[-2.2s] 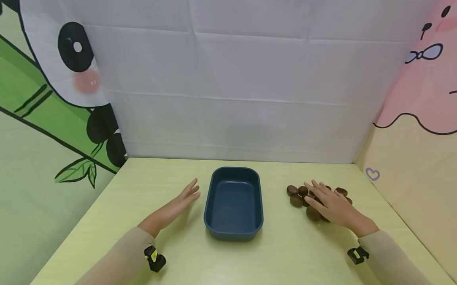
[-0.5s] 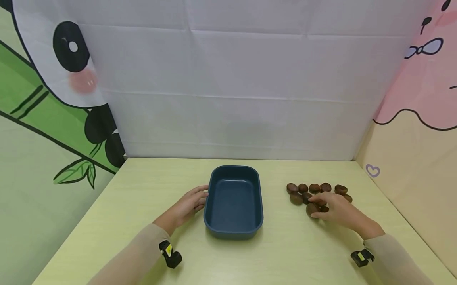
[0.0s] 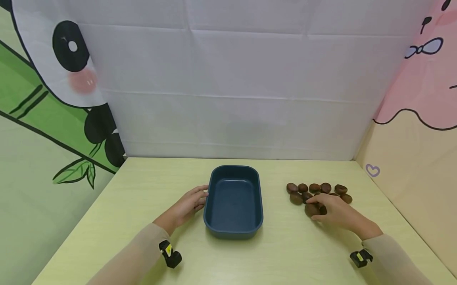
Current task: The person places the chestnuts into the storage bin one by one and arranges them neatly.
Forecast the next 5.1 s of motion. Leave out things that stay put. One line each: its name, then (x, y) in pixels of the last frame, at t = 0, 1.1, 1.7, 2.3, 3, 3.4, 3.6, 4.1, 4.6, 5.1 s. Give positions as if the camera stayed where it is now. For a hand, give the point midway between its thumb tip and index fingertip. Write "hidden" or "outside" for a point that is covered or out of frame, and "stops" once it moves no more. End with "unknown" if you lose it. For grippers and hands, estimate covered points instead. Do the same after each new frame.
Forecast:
brown chestnut: (311, 210) (260, 171) (235, 170) (222, 177) (220, 181) stops
right hand: (303, 209) (251, 173) (227, 171) (214, 177) (212, 180) (214, 177) (221, 173) (250, 176) (280, 187) (286, 196)

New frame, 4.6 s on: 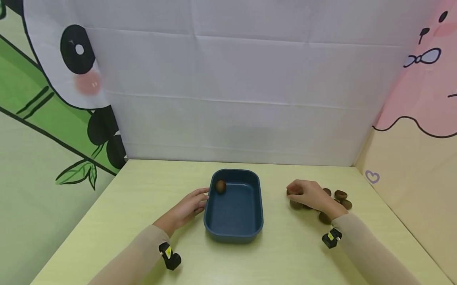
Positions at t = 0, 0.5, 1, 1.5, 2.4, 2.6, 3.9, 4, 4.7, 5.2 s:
brown chestnut: (295, 204) (295, 203) (295, 202) (279, 186) (230, 181) (223, 185) (219, 196) stops
right hand: (281, 192) (286, 201) (285, 200) (269, 185) (221, 180) (215, 183) (211, 193) (211, 192) (224, 175) (260, 169)

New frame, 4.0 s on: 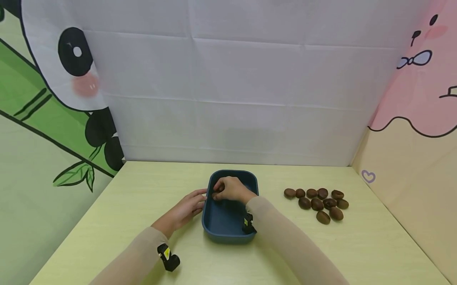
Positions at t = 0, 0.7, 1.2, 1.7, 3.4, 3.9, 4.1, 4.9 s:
brown chestnut: (289, 193) (289, 193) (289, 193) (289, 193) (272, 181) (252, 185) (245, 190) (220, 205)
right hand: (209, 193) (221, 176) (257, 169) (279, 184) (263, 182) (243, 188) (235, 192) (212, 207)

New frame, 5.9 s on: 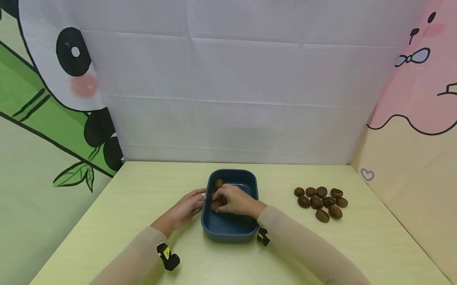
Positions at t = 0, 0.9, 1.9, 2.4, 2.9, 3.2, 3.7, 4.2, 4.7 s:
dark brown chestnut: (303, 202) hidden (302, 201) (302, 201) (302, 197) (295, 193) (274, 189) (243, 199) (221, 214)
right hand: (209, 205) (242, 186) (294, 200) (293, 201) (293, 198) (287, 193) (266, 190) (235, 200) (212, 214)

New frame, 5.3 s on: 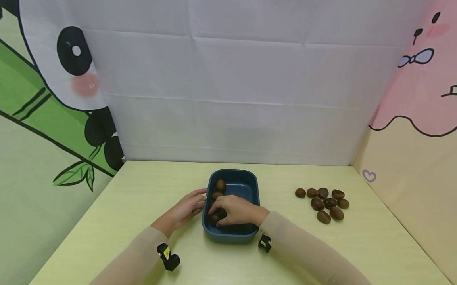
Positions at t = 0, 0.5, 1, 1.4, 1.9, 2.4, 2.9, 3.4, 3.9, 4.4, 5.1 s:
brown chestnut: (300, 193) (300, 193) (300, 193) (300, 193) (300, 193) (300, 192) (297, 190) (281, 186) (253, 195) (225, 217) (213, 226)
right hand: (207, 219) (209, 214) (232, 196) (260, 188) (285, 187) (289, 191) (285, 189) (271, 187) (244, 198) (217, 219) (205, 228)

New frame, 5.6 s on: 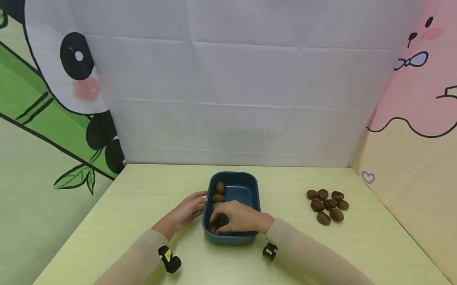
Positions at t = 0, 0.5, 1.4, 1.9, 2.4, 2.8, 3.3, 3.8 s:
brown chestnut: (323, 219) (323, 219) (323, 219) (322, 218) (322, 219) (318, 219) (287, 200) (250, 185)
right hand: (208, 226) (232, 211) (303, 215) (312, 219) (313, 220) (308, 218) (277, 200) (241, 187)

